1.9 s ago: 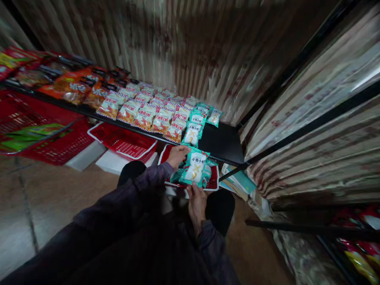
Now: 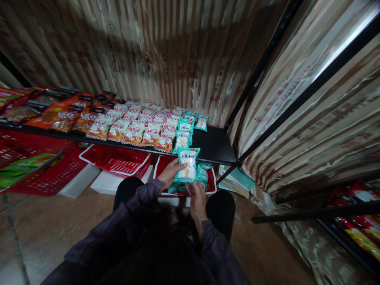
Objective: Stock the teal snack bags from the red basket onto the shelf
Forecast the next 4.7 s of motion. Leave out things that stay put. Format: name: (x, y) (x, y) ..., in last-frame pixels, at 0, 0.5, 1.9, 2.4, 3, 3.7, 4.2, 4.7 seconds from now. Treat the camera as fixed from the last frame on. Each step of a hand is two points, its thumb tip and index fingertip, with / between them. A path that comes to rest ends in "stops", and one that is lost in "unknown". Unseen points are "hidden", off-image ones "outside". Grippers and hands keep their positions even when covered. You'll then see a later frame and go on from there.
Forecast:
teal snack bag: (187, 165) (193, 173) (199, 170) (203, 162) (210, 160) (212, 155) (213, 144) (209, 128)
left hand: (190, 166)/(188, 160) (194, 175)/(194, 167) (201, 170)/(198, 166) (206, 164)/(204, 162) (204, 169)/(201, 165) (209, 163)/(205, 162) (208, 153)/(205, 150) (206, 138)/(201, 131)
right hand: (194, 182)/(193, 181) (206, 164)/(205, 165) (210, 165)/(207, 166) (211, 172)/(209, 172) (217, 169)/(216, 169) (221, 163)/(218, 164) (217, 155)/(217, 154) (214, 135)/(214, 136)

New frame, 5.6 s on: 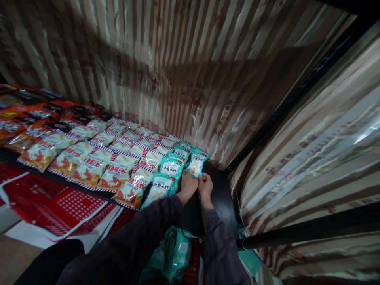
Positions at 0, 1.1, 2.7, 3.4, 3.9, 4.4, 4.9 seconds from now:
teal snack bag: hidden hidden hidden hidden (172, 249) (169, 256) (165, 266)
left hand: (196, 178)/(193, 170) (196, 173)/(193, 166) (195, 201)/(200, 191) unknown
right hand: (200, 176)/(201, 174) (200, 166)/(205, 162) (201, 188)/(197, 182) (178, 255)/(184, 236) (164, 277)/(166, 253) unknown

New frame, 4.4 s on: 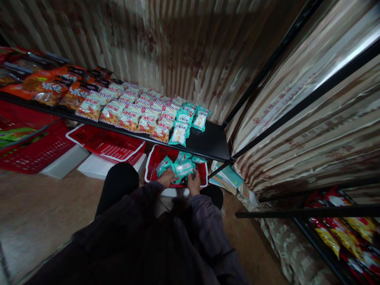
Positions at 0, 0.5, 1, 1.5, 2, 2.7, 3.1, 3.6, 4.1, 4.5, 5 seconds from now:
teal snack bag: (187, 168) (187, 168) (185, 168) (180, 169) (179, 161) (179, 163) (184, 159) (184, 158) (184, 156) (183, 157) (185, 161)

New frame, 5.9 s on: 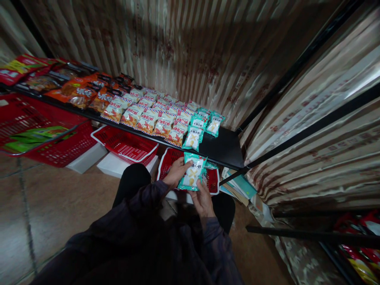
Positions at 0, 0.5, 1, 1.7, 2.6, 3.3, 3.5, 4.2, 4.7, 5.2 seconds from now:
teal snack bag: (193, 172) (191, 171) (192, 175) (198, 172) (192, 162) (196, 163) (197, 163) (206, 163) (206, 163) (206, 159)
left hand: (195, 161)/(192, 161) (194, 160)/(190, 159) (197, 168)/(194, 163) (192, 177)/(191, 169) (190, 164)/(187, 164) (196, 164)/(192, 166) (196, 164)/(193, 167) (206, 164)/(202, 166) (207, 163)/(201, 164) (206, 161)/(200, 161)
right hand: (198, 178)/(194, 174) (196, 180)/(196, 176) (207, 166)/(206, 166) (211, 162)/(211, 164) (202, 167)/(200, 164) (203, 170)/(202, 167) (205, 170)/(203, 168) (211, 174)/(212, 168) (210, 174)/(211, 168) (210, 171)/(211, 166)

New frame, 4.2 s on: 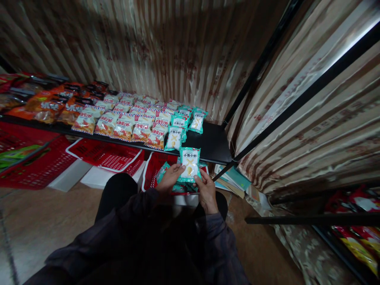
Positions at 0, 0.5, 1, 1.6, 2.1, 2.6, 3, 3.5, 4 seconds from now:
teal snack bag: (189, 165) (189, 164) (188, 160) (195, 158) (200, 150) (204, 135) (200, 127) (197, 125) (196, 128)
left hand: (188, 166)/(185, 168) (187, 165)/(184, 167) (185, 164)/(183, 163) (191, 165)/(186, 162) (194, 157)/(192, 157) (195, 145)/(194, 138) (196, 139)/(193, 130) stops
right hand: (195, 176)/(197, 169) (194, 175)/(197, 168) (193, 173)/(196, 166) (199, 169)/(199, 166) (203, 160)/(204, 158) (207, 144)/(209, 142) (203, 135)/(205, 133) (200, 134)/(200, 132) (199, 137)/(200, 135)

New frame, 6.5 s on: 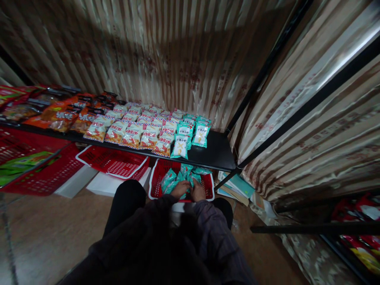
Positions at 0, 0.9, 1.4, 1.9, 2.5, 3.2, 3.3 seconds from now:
teal snack bag: (193, 179) (194, 171) (188, 177) (183, 175) (174, 167) (176, 173) (175, 175)
left hand: (192, 185)/(193, 185) (179, 171)/(181, 171) (183, 179)/(182, 172) (178, 177)/(176, 172) (171, 169)/(169, 168) (167, 159)/(166, 158) (168, 156)/(168, 157)
right hand: (192, 187)/(193, 178) (204, 168)/(203, 167) (198, 165)/(195, 166) (189, 161)/(190, 162) (186, 174)/(186, 173) (185, 184)/(188, 185) (185, 186)/(187, 187)

